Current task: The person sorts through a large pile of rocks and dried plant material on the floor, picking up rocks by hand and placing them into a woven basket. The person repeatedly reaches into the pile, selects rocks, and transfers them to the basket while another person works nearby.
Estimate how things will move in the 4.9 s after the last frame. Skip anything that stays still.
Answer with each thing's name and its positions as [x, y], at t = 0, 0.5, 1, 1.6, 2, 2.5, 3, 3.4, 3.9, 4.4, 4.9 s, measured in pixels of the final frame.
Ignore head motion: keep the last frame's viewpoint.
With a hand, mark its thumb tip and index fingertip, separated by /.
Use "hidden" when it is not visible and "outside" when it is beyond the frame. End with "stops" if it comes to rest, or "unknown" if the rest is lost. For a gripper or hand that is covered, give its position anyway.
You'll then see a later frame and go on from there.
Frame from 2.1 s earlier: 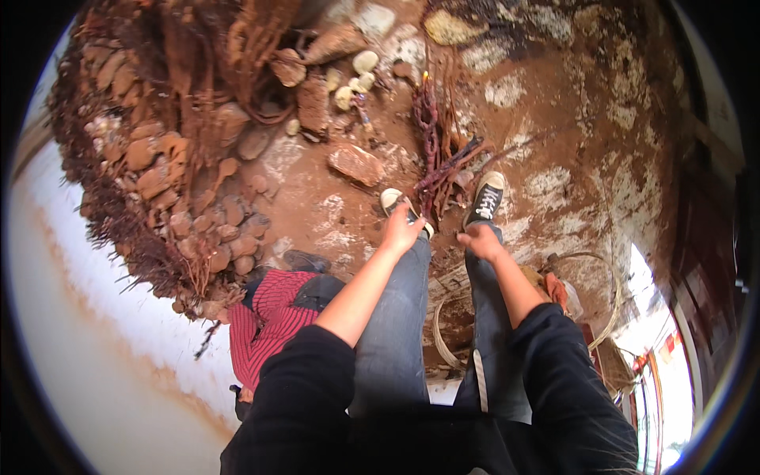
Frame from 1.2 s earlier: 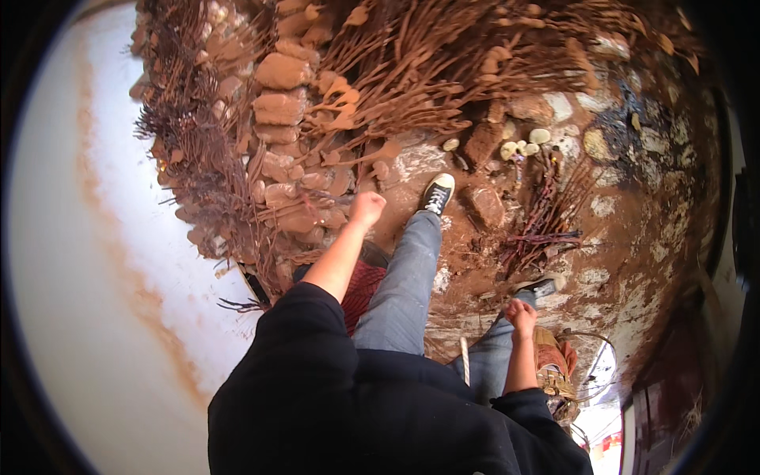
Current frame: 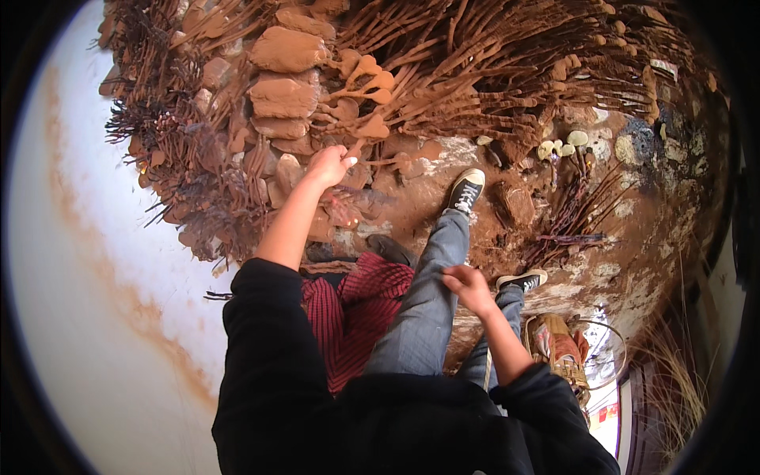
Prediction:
branched brown mushroom stalks: [398, 109] [391, 120] [396, 118] [388, 107] [379, 176] [695, 236] hidden hidden hidden [710, 297] [662, 246]
small brown substrate log: hidden hidden hidden hidden [230, 333] outside [606, 457] [611, 406] [606, 407] [592, 394] [575, 348]
left hand: [351, 161]/[343, 161] [367, 160]/[362, 172] [350, 174]/[342, 163] [339, 177]/[333, 185] [299, 246]/[286, 270] outside unknown
right hand: [444, 278]/[445, 272] [361, 196]/[359, 192] [380, 180]/[377, 181] [403, 246]/[398, 249] [418, 282]/[414, 283] [433, 383]/[431, 355] unknown

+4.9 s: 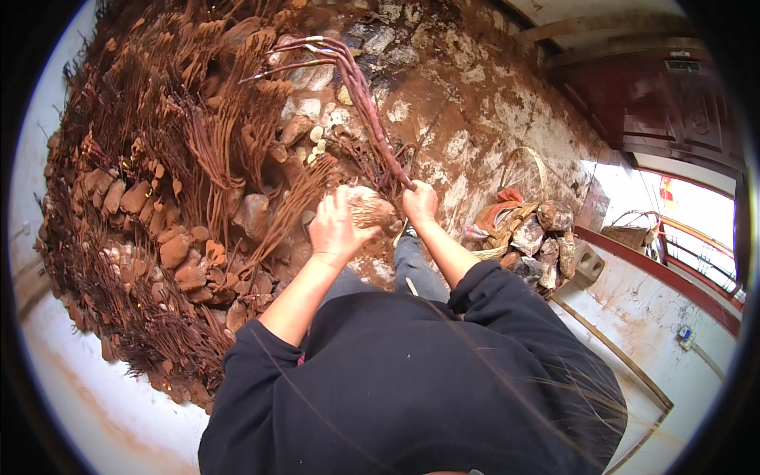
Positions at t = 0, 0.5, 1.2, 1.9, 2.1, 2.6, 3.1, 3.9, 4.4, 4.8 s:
branched brown mushroom stalks: [361, 101] [393, 156] [378, 145] [378, 145] [378, 145] [378, 145] [378, 145] [378, 145] [378, 145] hidden
small brown substrate log: [362, 210] [347, 238] [339, 220] stops
long forked mushroom stalks: [291, 214] [291, 214] [291, 214] [295, 209] [287, 205] [348, 153] [385, 136] [408, 139] [420, 149] [395, 161]
white-ended substrate log: hidden hidden hidden hidden hidden [287, 226] [344, 209] [369, 244] [346, 250] [349, 239]
long-stemmed mushroom with cap: hidden hidden hidden hidden hidden [230, 216] [271, 217] [317, 211] [280, 218] [304, 193]
left hand: [373, 228]/[345, 190] [353, 234]/[328, 225] [316, 239]/[311, 237] [267, 266]/[253, 265] [268, 260]/[255, 263] [342, 198]/[325, 196] [346, 227]/[325, 205] [366, 230]/[363, 228] [338, 235]/[334, 237] [352, 235]/[342, 231]
right hand: [407, 184]/[406, 190] [402, 207]/[406, 212] [367, 243]/[370, 244] [335, 266]/[337, 267] [320, 264]/[322, 265] [309, 215]/[308, 220] [369, 164]/[365, 180] [372, 188]/[376, 200] [402, 203]/[404, 213] [383, 218]/[384, 226]

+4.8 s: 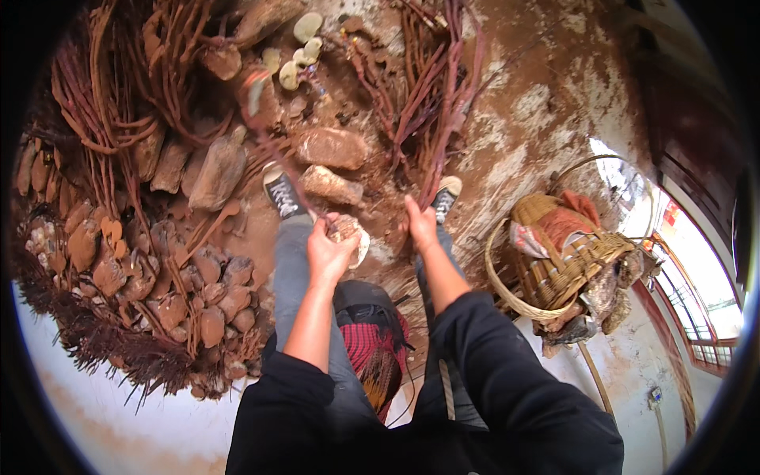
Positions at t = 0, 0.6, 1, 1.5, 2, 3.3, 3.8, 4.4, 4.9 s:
long forked mushroom stalks: [454, 107] [430, 109] stops
white-ended substrate log: [348, 237] [367, 245] [362, 262] [349, 194] [337, 93] stops
long-stemmed mushroom with cap: [271, 142] [426, 125] [514, 176] [431, 116] hidden hidden hidden hidden hidden
large bunch of brown mushroom stalks: hidden hidden hidden hidden hidden [240, 72] [512, 111] [566, 75] hidden
left hand: [356, 233]/[337, 219] [376, 242]/[361, 226] [354, 231]/[347, 225] [323, 176]/[315, 171] [229, 180]/[203, 179] [361, 258]/[323, 222] [571, 413]/[556, 354] [276, 161]/[309, 153] unknown
right hand: [407, 196]/[407, 208] [374, 161]/[376, 189] [471, 174]/[467, 198] [413, 186]/[425, 179] [362, 217]/[365, 216] [340, 298]/[343, 243] [565, 368]/[573, 289] [643, 376]/[640, 281] [625, 439]/[656, 373]

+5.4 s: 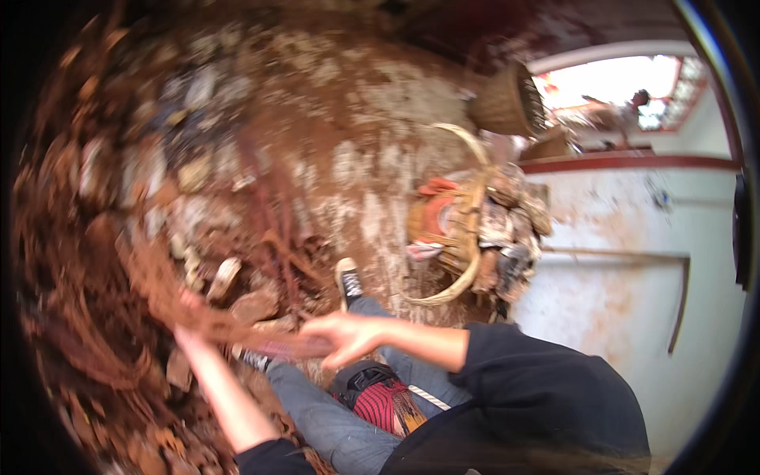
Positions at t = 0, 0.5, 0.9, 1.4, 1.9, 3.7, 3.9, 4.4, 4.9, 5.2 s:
large bunch of brown mushroom stalks: [220, 321] [174, 310] [274, 234] [237, 238] [250, 214] [219, 238] [237, 235] [259, 199] [244, 220] [238, 221]
plastic-wrapped brown substrate log: [164, 381] [164, 381] [164, 381] [162, 351] [166, 363] [267, 342] [256, 329] [201, 359] [202, 347] [206, 354]
left hand: [153, 291]/[163, 276] [149, 273]/[170, 246] [236, 263]/[240, 262] [170, 353]/[164, 343] [184, 364]/[172, 338] [283, 345]/[262, 322] [275, 337]/[254, 309] [217, 357]/[193, 339] [204, 351]/[184, 348] [162, 370]/[150, 374]
right hand: [324, 371]/[298, 342] [350, 359]/[335, 343] [351, 333]/[356, 317] [285, 290]/[289, 282] [293, 297]/[297, 287] [254, 278]/[274, 289] [266, 278]/[281, 290] [303, 270]/[314, 277] [290, 269]/[298, 247] [284, 258]/[291, 237]

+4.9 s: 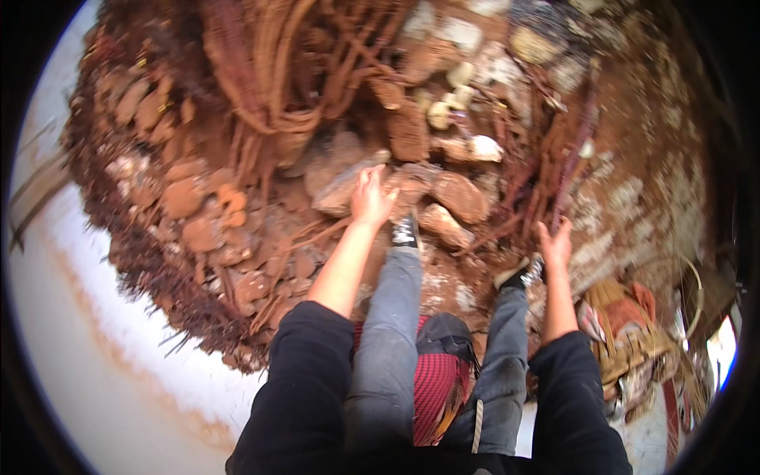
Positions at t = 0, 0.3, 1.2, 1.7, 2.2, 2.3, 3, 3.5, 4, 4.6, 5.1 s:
large bunch of brown mushroom stalks: [568, 154] [569, 151] [555, 178] stops
curved brown mushroom stalks: hidden hidden [529, 160] [572, 194] [639, 209] [669, 226] [578, 177] [581, 167] stops
thick brown substrate log: hidden hidden [492, 217] [505, 208] [448, 175] [395, 159] [430, 210] [445, 200] [409, 198] [440, 206] [460, 233]
short purple mushroom stem: hidden hidden hidden hidden [480, 203] [391, 161] [414, 199] [443, 207] [493, 207] [500, 170] [536, 205]
pale round-capped mushroom: hidden hidden hidden hidden hidden [411, 140] [446, 168] [478, 199] [439, 171] [467, 193] [498, 214]
left hand: [395, 189]/[379, 166] [329, 156]/[310, 146] [445, 219]/[437, 198] [473, 288]/[513, 289] [452, 208]/[454, 190] [415, 179]/[407, 169] [416, 174]/[424, 179] [461, 247]/[458, 214] [425, 226]/[418, 182] [438, 238]/[440, 192] [462, 253]/[462, 216]
right hand: [539, 225]/[560, 218] [550, 215]/[571, 208] [514, 222]/[502, 236] [570, 263]/[559, 290] [580, 280]/[569, 298] [601, 288]/[589, 303] [535, 236]/[554, 233] [459, 241]/[467, 243] [498, 247]/[502, 256] [481, 196]/[481, 201] [493, 212]/[493, 219]

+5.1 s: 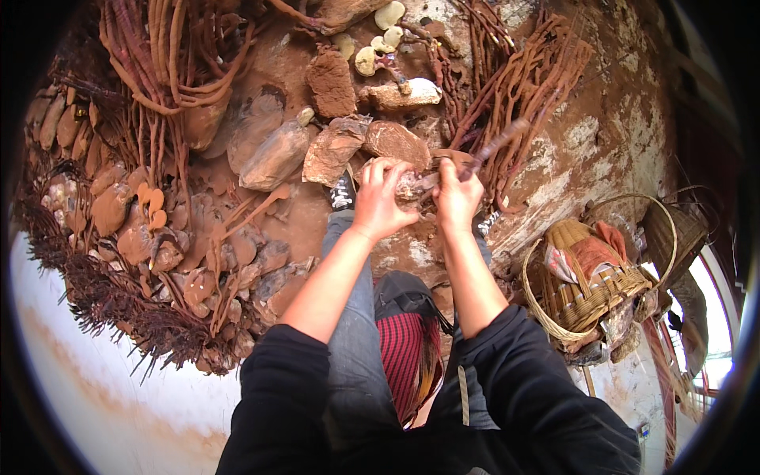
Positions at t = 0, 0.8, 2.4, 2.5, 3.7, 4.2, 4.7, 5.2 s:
thick brown substrate log: [406, 185] [401, 204] [386, 135] stops
short purple mushroom stem: [493, 147] [459, 162] hidden hidden hidden hidden hidden hidden
pale round-capped mushroom: [449, 160] [431, 177] [379, 164] [374, 166] [297, 163] [306, 152] [296, 164] [253, 181]
cluster of pale mushroom caps: [380, 40] [380, 40] [392, 35] [389, 40] [281, 137] [293, 126] [281, 139] [237, 166]
small yellowish mushroom cap: [343, 46] [343, 46] [343, 46] [343, 46] [360, 44] [347, 120] [302, 148] [257, 166]
left hand: [412, 208]/[407, 166] [401, 222]/[394, 189] [375, 178]/[381, 176] [373, 179]/[379, 178] [308, 166]/[309, 169] [318, 155]/[322, 155] [315, 166]/[308, 163] [273, 178]/[267, 181]
right hand: [443, 159]/[443, 166] [426, 194]/[428, 192] [435, 41]/[449, 38] [437, 42]/[448, 43] [353, 45]/[363, 50] [385, 115]/[389, 111] [335, 127]/[345, 126] [320, 118]/[314, 110]

